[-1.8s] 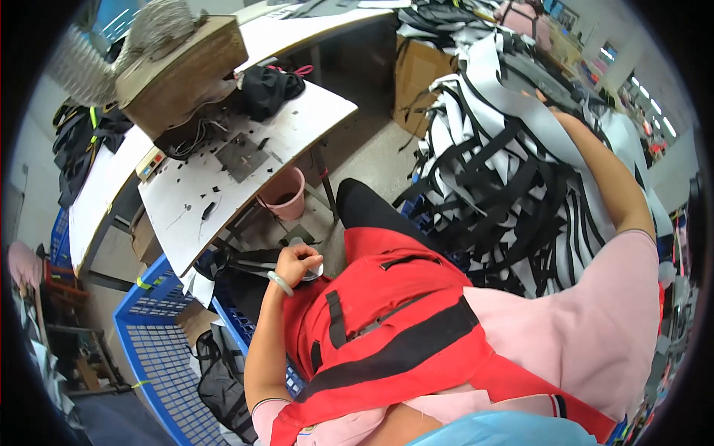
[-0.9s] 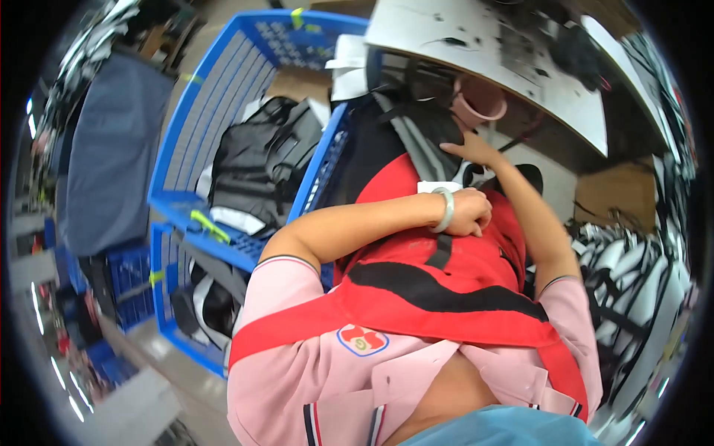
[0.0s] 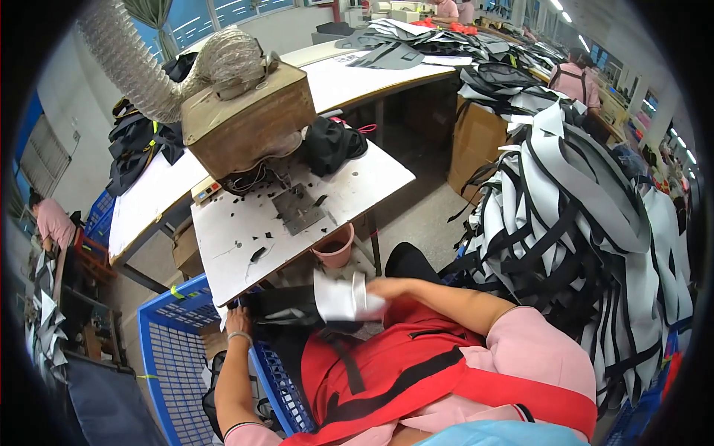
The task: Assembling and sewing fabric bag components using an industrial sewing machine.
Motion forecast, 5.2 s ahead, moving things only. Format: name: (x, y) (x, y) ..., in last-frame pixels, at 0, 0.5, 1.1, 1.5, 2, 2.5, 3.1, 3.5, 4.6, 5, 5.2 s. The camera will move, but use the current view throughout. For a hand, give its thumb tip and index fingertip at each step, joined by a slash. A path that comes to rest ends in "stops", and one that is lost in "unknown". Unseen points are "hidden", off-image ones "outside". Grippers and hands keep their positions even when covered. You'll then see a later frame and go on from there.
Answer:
grey and black bag panel with white ends: (301, 303) (356, 296) (370, 275) (348, 317) (346, 327) (392, 317) (376, 260) (364, 246) (359, 234) (381, 291) (406, 311)
grey and black bag panel with white ends: (233, 325) (226, 351) (301, 368) (296, 362) (291, 372) (301, 376) (304, 291) (299, 278) (291, 273) (305, 330) (302, 333)
left hand: (245, 313)/(246, 312) (295, 363)/(282, 365) (307, 304)/(296, 314) (323, 308)/(309, 315) (327, 309)/(315, 314) (330, 312)/(330, 312) (308, 212)/(312, 213) (297, 201)/(299, 203) (278, 189)/(283, 188) (369, 263)/(373, 258) (413, 298)/(415, 292)
right hand: (364, 297)/(358, 298) (409, 218)/(406, 222) (420, 218)/(416, 219) (368, 251)/(363, 248) (330, 333)/(311, 312) (350, 306)/(343, 305) (331, 207)/(328, 214) (316, 197)/(313, 203) (316, 177)/(316, 179) (349, 257)/(338, 254) (370, 279)/(348, 274)

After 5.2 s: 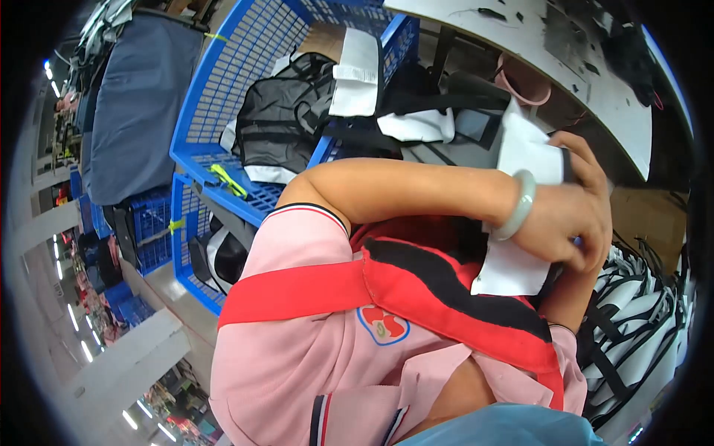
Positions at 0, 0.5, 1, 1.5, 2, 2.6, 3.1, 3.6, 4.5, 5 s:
grey and black bag panel with white ends: (547, 251) (547, 224) (543, 176) (607, 146) (584, 205) (586, 178) (590, 173) (592, 190) hidden (635, 358)
grey and black bag panel with white ends: (469, 139) (478, 160) (440, 126) (465, 222) (552, 171) (551, 147) (559, 138) (568, 158) hidden (640, 370)
black mesh bag panel with white ends: (284, 117) (284, 117) (245, 116) (362, 239) (518, 116) (516, 80) (519, 66) (526, 84) (439, 164) (457, 165)
left hand: (578, 272)/(582, 269) (372, 124)/(376, 111) (374, 60)/(373, 50) (572, 306)/(580, 285) (581, 81)/(581, 73) (575, 32)/(569, 28) (569, 14)/(568, 13) (561, 33)/(560, 26) (426, 159)/(443, 155) (460, 153)/(471, 146)
right hand: (566, 186)/(556, 150) (584, 196)/(582, 186) (618, 183)/(616, 186) (598, 341)/(611, 300) (624, 140)/(622, 132) (618, 75)/(611, 71) (609, 52)/(604, 51) (637, 98)/(630, 94) unknown

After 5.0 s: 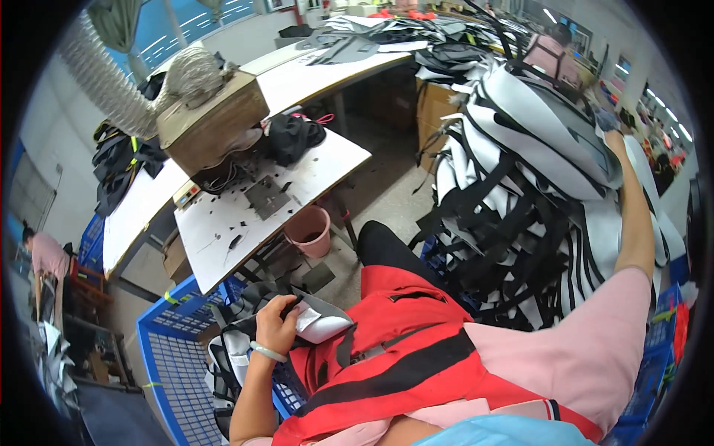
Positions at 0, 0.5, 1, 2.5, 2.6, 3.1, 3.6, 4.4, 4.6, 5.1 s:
grey and black bag panel with white ends: (541, 128) (525, 115) stops
grey and black bag panel with white ends: (549, 117) (529, 99) stops
black mesh bag panel with white ends: (296, 314) (289, 310) (286, 315) (289, 303) (289, 304) (293, 304) (294, 309) (298, 273) (289, 253) (286, 236)
left hand: (295, 309)/(295, 300) (302, 297)/(300, 289) (278, 303)/(272, 300) (293, 290)/(291, 287) (294, 291)/(292, 287) (299, 293)/(296, 289) (300, 295)/(297, 290) (276, 244)/(277, 242) (264, 206)/(267, 206) (258, 190)/(261, 189)
right hand: (616, 110)/(616, 110) (475, 2)/outside (267, 301)/(274, 297) (297, 280)/(298, 281) (298, 280)/(299, 282) (302, 281)/(301, 282) (303, 282)/(303, 283) (283, 231)/(284, 233) (273, 197)/(275, 199) (266, 183)/(267, 186)

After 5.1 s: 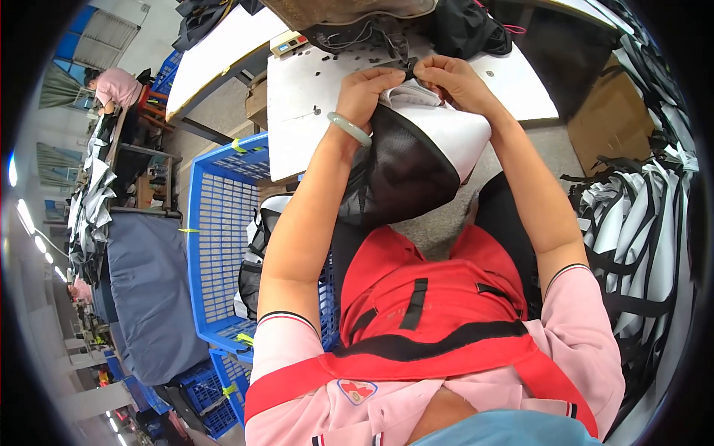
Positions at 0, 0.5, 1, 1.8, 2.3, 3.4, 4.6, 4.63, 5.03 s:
black mesh bag panel with white ends: (413, 156) (410, 147) (414, 146) (409, 151) (411, 199) (386, 196) (483, 207) (487, 212) (461, 225)
grey and black bag panel with white ends: (254, 256) (254, 256) (254, 256) (254, 256) (254, 256) (254, 256) (284, 304) (288, 308) (327, 296)
left hand: (399, 76)/(404, 75) (392, 67)/(394, 64) (394, 65)/(396, 60) (389, 63)/(392, 59) (410, 138)/(412, 131) (328, 204)/(328, 196) (350, 281)/(355, 273) (370, 309)/(375, 300) (411, 291)/(410, 279)
right hand: (417, 72)/(415, 76) (414, 64)/(410, 64) (421, 61)/(415, 61) (441, 63)/(437, 62) (475, 137)/(468, 134) (455, 236)/(452, 226) (574, 153)/(577, 148) (571, 149)/(577, 142) (455, 212)/(447, 187)

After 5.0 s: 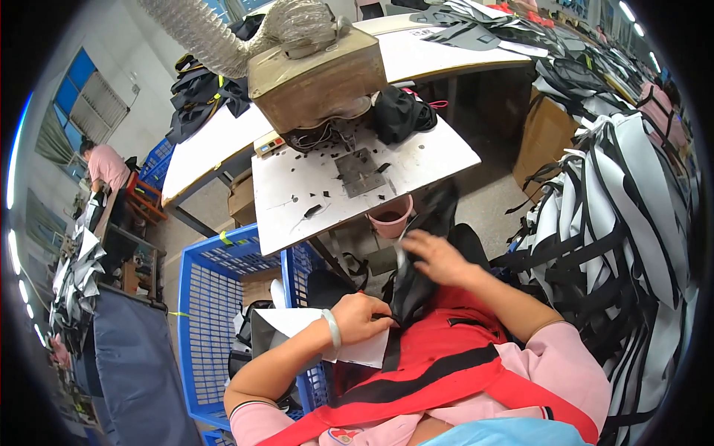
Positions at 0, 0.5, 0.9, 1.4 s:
black mesh bag panel with white ends: (418, 262) (388, 289) (402, 296) (408, 216)
grey and black bag panel with white ends: (318, 340) (313, 330) (329, 315) (331, 252)
left hand: (389, 323)/(387, 317) (366, 293)/(364, 292) (380, 272)/(376, 278) (366, 182)/(365, 184)
right hand: (416, 262)/(405, 243) (387, 286)/(376, 275) (390, 277)/(381, 270) (385, 177)/(387, 178)

